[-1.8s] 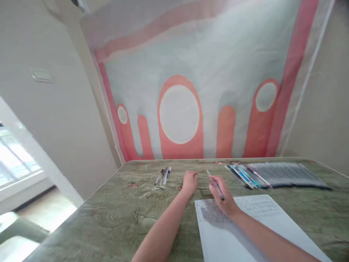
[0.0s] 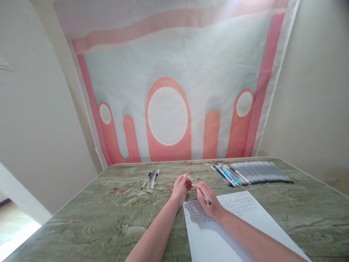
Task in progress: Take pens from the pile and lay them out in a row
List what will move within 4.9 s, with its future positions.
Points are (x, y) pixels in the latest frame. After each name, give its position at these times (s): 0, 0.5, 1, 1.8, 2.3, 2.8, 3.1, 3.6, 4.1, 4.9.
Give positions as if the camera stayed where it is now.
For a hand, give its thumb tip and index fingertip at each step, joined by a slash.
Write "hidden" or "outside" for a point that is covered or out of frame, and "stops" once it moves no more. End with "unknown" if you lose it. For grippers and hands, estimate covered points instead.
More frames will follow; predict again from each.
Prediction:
clear pen with dark end: (200, 191) (191, 185) (211, 173) (211, 177) stops
clear pen with dark end: (154, 179) (154, 179) (154, 179) hidden hidden hidden hidden hidden hidden (190, 187)
small translucent pen cap: (158, 172) (158, 172) (158, 172) hidden hidden hidden hidden hidden (195, 183) hidden
small translucent pen cap: (189, 178) (179, 174) (205, 165) (209, 169) stops
left hand: (186, 175)/(189, 175) (183, 176)/(179, 171) (195, 186)/(194, 181) (163, 176)/(166, 170) (159, 176)/(161, 170) (158, 181)/(162, 175) (163, 185)/(168, 180) (187, 190)/(191, 186) (191, 186)/(195, 181) (190, 193)/(188, 190)
right hand: (199, 192)/(192, 188) (197, 192)/(193, 188) (220, 181)/(219, 182) (217, 181)/(217, 180) (214, 183)/(212, 180) (214, 183)/(211, 182) (214, 184)/(211, 183) (213, 185)/(211, 184) (207, 189)/(206, 190) (197, 187)/(194, 183)

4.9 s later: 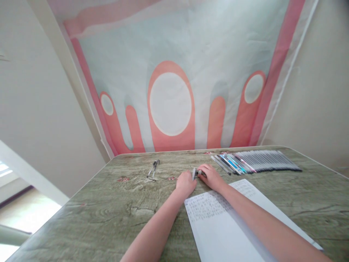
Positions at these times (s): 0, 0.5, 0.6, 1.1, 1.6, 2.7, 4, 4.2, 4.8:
clear pen with dark end: (194, 174) (194, 176) (194, 175) (194, 171) (197, 167) (176, 166) (181, 167) (183, 168) (187, 169)
left hand: (194, 180)/(191, 177) (191, 184)/(189, 181) (191, 185)/(190, 181) (193, 178)/(193, 179) (199, 174)/(199, 172) (178, 165)/(177, 166) (184, 166)/(185, 167) (187, 167)/(187, 168) (190, 168)/(189, 169)

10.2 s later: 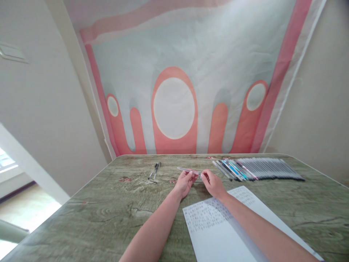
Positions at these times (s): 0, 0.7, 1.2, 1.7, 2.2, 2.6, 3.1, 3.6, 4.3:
clear pen with dark end: (190, 171) (190, 171) (203, 178) (218, 168) (261, 180) (273, 187) (270, 188) stops
sheet of paper with handwriting: (234, 226) (234, 226) (234, 226) (234, 226) (232, 220) stops
left hand: (192, 172)/(192, 172) (193, 173)/(193, 172) (202, 178)/(205, 179) (220, 199)/(216, 195) (219, 205)/(218, 194) (217, 200)/(218, 193) stops
right hand: (204, 175)/(203, 177) (203, 176)/(204, 182) (204, 176)/(200, 169) (212, 165)/(208, 161) (247, 179)/(245, 181) (258, 187)/(257, 191) stops

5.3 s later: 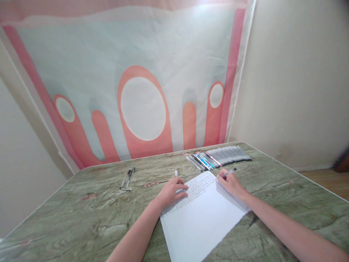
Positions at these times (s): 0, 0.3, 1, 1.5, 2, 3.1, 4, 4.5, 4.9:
clear pen with dark end: (227, 174) (227, 174) (227, 174) (229, 172) (191, 170) (187, 176) (180, 186) stops
left hand: (187, 196)/(189, 189) (187, 196)/(189, 189) (188, 196)/(189, 190) (188, 196)/(189, 190) (186, 196)/(188, 189) (170, 172)/(172, 175) stops
right hand: (220, 177)/(220, 179) (220, 177)/(220, 180) (220, 177)/(220, 179) (220, 174)/(220, 176) (186, 170)/(184, 171) (183, 176)/(182, 173) (178, 186)/(173, 183) stops

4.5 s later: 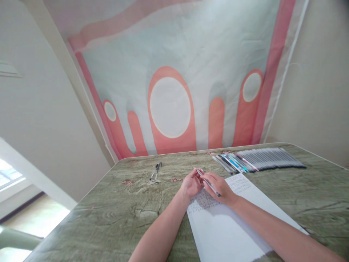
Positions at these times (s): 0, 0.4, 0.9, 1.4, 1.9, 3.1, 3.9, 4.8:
clear pen with dark end: (209, 183) (209, 184) (209, 184) (210, 183) (216, 172) (202, 181) stops
small translucent pen cap: (201, 172) (201, 172) (201, 171) (201, 172) hidden (190, 169) (196, 168) (195, 167)
left hand: (196, 169)/(201, 171) (196, 169)/(201, 171) (196, 169)/(200, 170) (196, 168)/(200, 170) (205, 179)/(208, 174) (189, 167)/(190, 166) (192, 166)/(195, 165) (196, 169)/(193, 163)
right hand: (207, 184)/(201, 179) (207, 184)/(201, 180) (207, 183)/(201, 178) (207, 182)/(202, 177) (213, 173)/(211, 169) (206, 187)/(197, 181) (207, 187)/(198, 180) (204, 186)/(196, 179)

